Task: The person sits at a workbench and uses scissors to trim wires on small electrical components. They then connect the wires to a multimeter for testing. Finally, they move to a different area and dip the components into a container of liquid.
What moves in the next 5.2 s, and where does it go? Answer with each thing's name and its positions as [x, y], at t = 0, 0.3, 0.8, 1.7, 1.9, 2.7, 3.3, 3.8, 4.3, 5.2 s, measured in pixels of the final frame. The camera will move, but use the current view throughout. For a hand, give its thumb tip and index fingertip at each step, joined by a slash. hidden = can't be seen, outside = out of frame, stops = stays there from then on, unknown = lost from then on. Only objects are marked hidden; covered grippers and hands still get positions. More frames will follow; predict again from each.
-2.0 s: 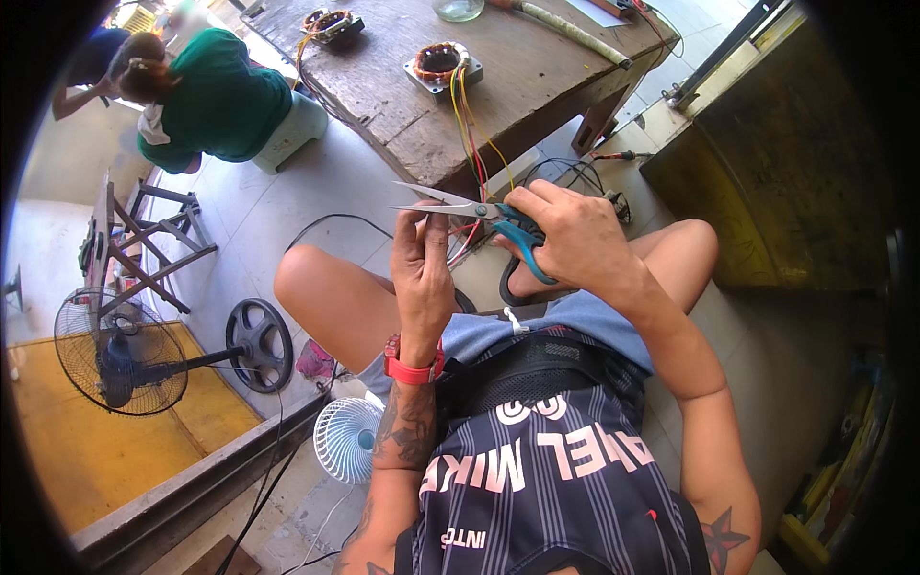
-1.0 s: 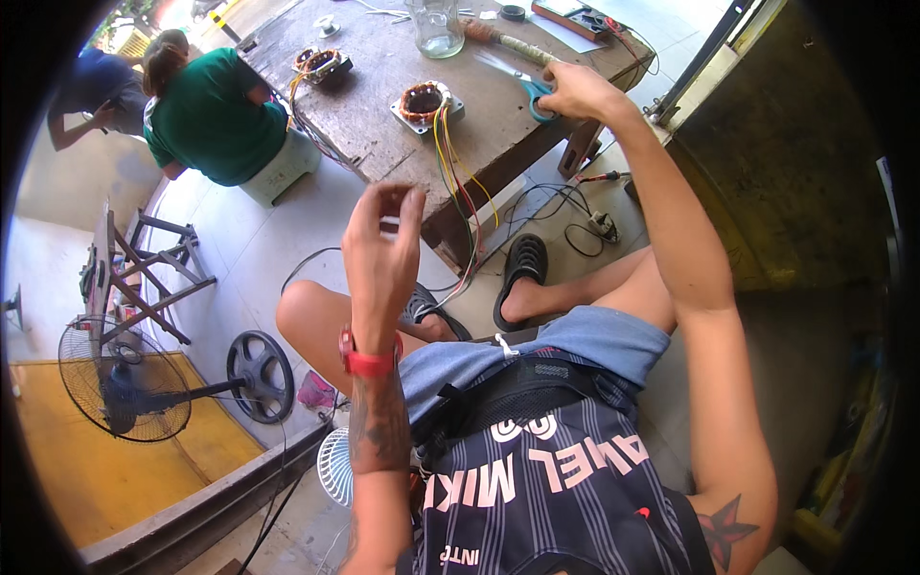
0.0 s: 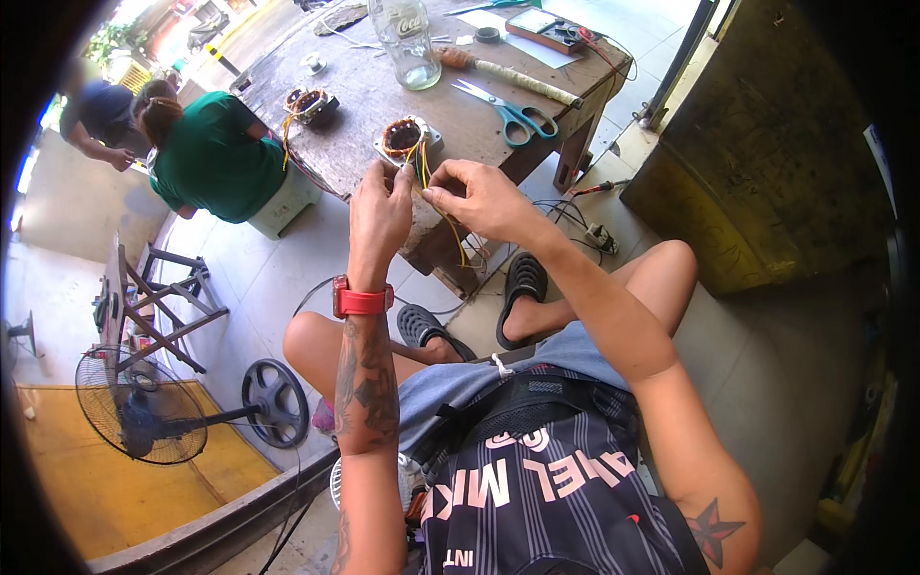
teal-handled scissors: [506, 109] [506, 109] [506, 109] [506, 109] [506, 109] [506, 109] [506, 109] [506, 109] [506, 109] [483, 93]
motor stator with long colored wires: [408, 141] [408, 141] [408, 141] [408, 141] [408, 141] [405, 136] [400, 113] [382, 111] stops
orange multimeter with test leads: [546, 32] [546, 32] [546, 32] [546, 32] [546, 32] [546, 32] [537, 23] outside hidden [709, 103]
left hand: [414, 169]/[402, 178] [396, 166]/[401, 180] [392, 169]/[401, 182] [404, 189]/[400, 177] [390, 176]/[390, 162] [434, 219]/[412, 205] [418, 139]/[420, 96] [402, 128]/[379, 107] [429, 31]/[357, 14] [579, 122]/[547, 77]
right hand: [428, 194]/[435, 190] [430, 186]/[447, 175] [436, 187]/[449, 179] [422, 175]/[411, 156] [414, 169]/[411, 156] [422, 165]/[417, 132] [536, 42]/[558, 9] outside unknown

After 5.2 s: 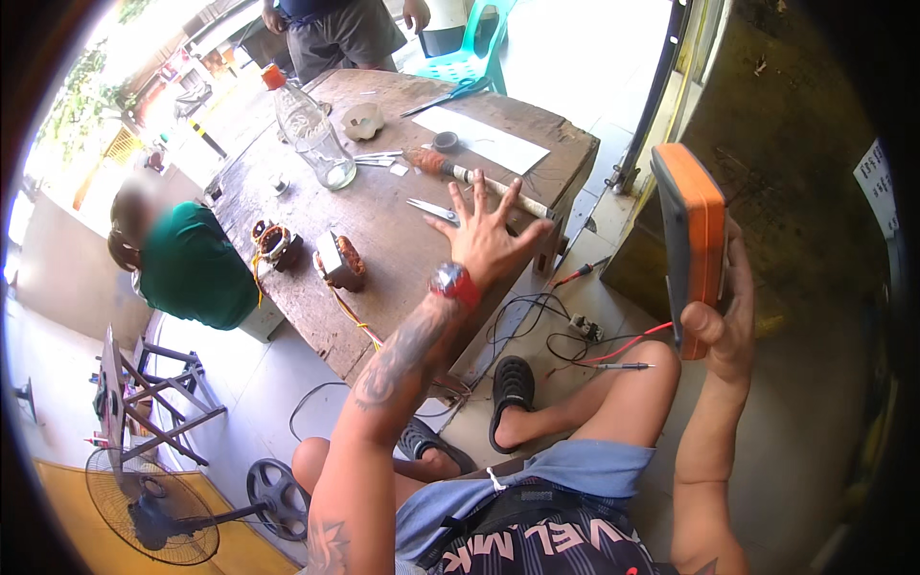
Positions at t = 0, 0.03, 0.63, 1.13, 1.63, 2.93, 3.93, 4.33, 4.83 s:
teal-handled scissors: [446, 216] [443, 210] [444, 165] stops
orange multimeter with test leads: [690, 244] [694, 247] [575, 150] [411, 196] [409, 215] [422, 215] stops
wrapped soldering iron with orange handle: [482, 181] [482, 180] [447, 139] stops
left hand: [548, 233]/[512, 181] [544, 226]/[510, 179] [571, 336]/[605, 310] [477, 516]/[470, 496] [327, 532]/[318, 516] [303, 447]/[289, 421] [421, 356]/[414, 350] [348, 347]/[370, 326] [357, 349]/[377, 326]
right hand: [691, 311]/[700, 201] [694, 311]/[702, 203] [574, 205]/[600, 83] [395, 225]/[433, 146] [380, 233]/[413, 158] [447, 292]/[443, 305] [418, 289]/[398, 296] [436, 319]/[427, 316] [432, 339]/[428, 326]

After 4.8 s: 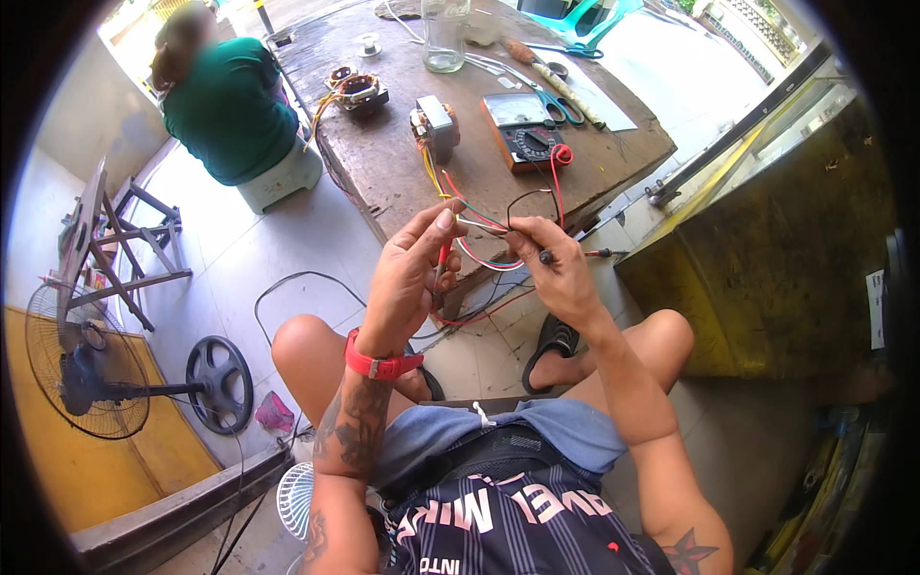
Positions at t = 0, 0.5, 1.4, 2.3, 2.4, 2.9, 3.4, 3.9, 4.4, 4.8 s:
left hand: [440, 214]/[459, 203] [451, 225]/[458, 215] [474, 273]/[473, 261] [477, 291]/[479, 282] [476, 290]/[479, 281] [474, 291]/[478, 278] [474, 290]/[479, 275] [475, 290]/[478, 277] [478, 287]/[477, 278] [472, 297]/[474, 288]
right hand: [511, 237]/[506, 225] [511, 237]/[498, 235] [545, 223]/[539, 199] [521, 237]/[514, 220] [518, 239]/[511, 223] [498, 252]/[486, 245] [494, 260]/[486, 235] [484, 260]/[473, 244] [502, 204]/[497, 191] [497, 241]/[494, 231]

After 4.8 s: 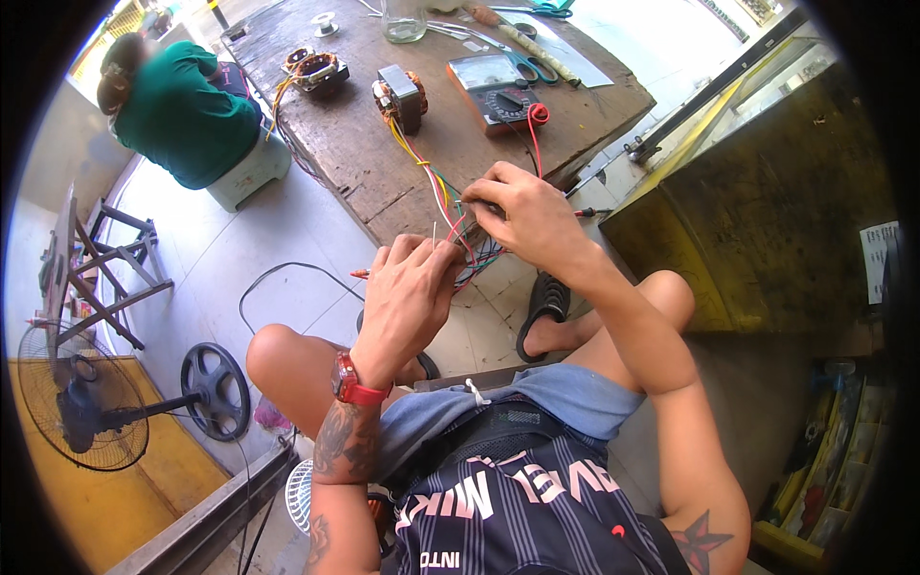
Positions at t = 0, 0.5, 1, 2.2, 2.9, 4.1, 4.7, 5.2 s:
motor stator with long colored wires: [400, 98] [400, 98] [400, 98] [400, 98] [398, 79] [403, 95] stops
left hand: [456, 270]/[457, 260] [457, 270]/[458, 260] [455, 274]/[456, 263] [453, 274]/[459, 263] [453, 275]/[454, 266] [440, 236]/[405, 204] [291, 76]/[291, 70] [315, 64]/[309, 49]
right hand: [476, 208]/[472, 198] [470, 209]/[464, 198] [472, 212]/[466, 199] [466, 216]/[462, 206] [395, 104]/[394, 97] [574, 256]/[567, 240] [606, 172]/[610, 168] [566, 126]/[577, 97]

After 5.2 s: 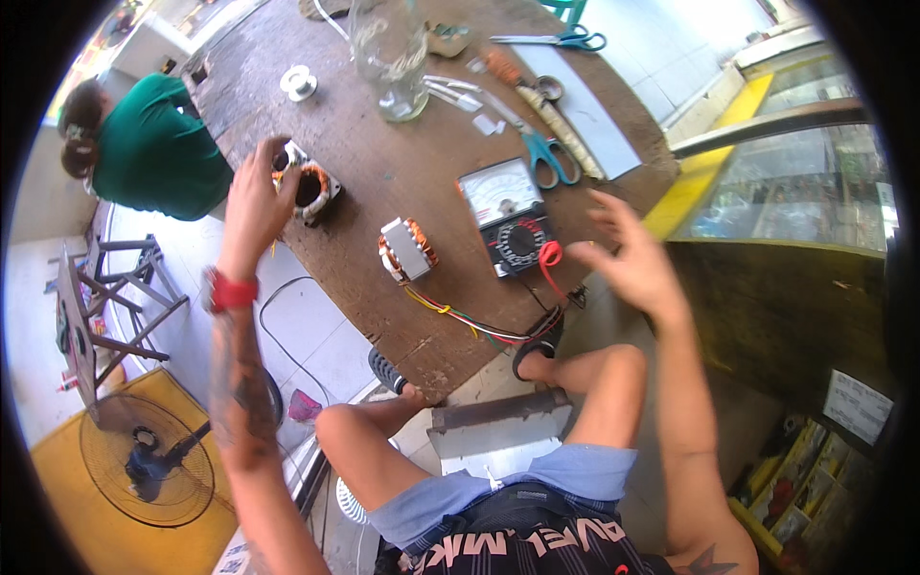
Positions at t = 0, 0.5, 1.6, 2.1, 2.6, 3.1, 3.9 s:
orange multimeter with test leads: [507, 216] [624, 254] hidden hidden hidden hidden hidden
left hand: [297, 169]/[284, 143] [591, 455]/[528, 350] unknown
right hand: [573, 261]/[593, 204] [589, 326]/[656, 209] [826, 468]/[834, 395] unknown

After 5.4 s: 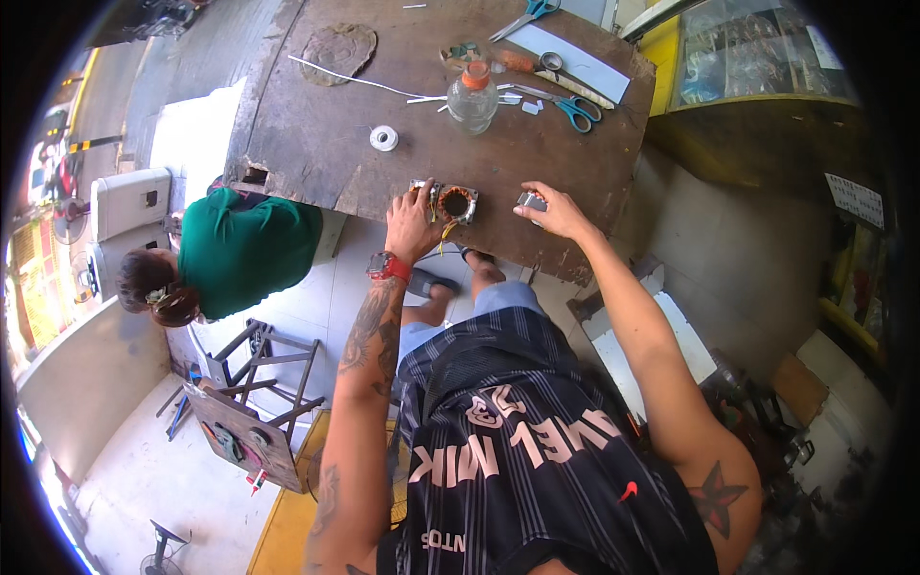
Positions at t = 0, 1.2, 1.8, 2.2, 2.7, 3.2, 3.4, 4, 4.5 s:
motor stator with long colored wires: [532, 203] [543, 220] [532, 204] [395, 167] [258, 237] [225, 444] [225, 444] [184, 442] [138, 428]
dark copper-wound stator pair: [448, 203] [460, 201] [457, 198] [354, 175] [248, 255] [239, 467] [241, 467] [197, 458] [151, 441]
left hand: [443, 215]/[431, 179] [470, 206]/[467, 183] [465, 203]/[439, 174] [356, 175]/[330, 155] [246, 255]/[231, 242] [237, 458]/[231, 453] [239, 462]/[234, 458] [199, 452]/[198, 449] [155, 438]/[159, 438]
right hand: [517, 212]/[526, 190] [534, 200]/[537, 192] [528, 196]/[532, 180] [393, 144]/[403, 108] [262, 222]/[265, 169] [224, 440]/[209, 400] [227, 445]/[213, 408] [189, 440]/[179, 411] [147, 428]/[145, 408]

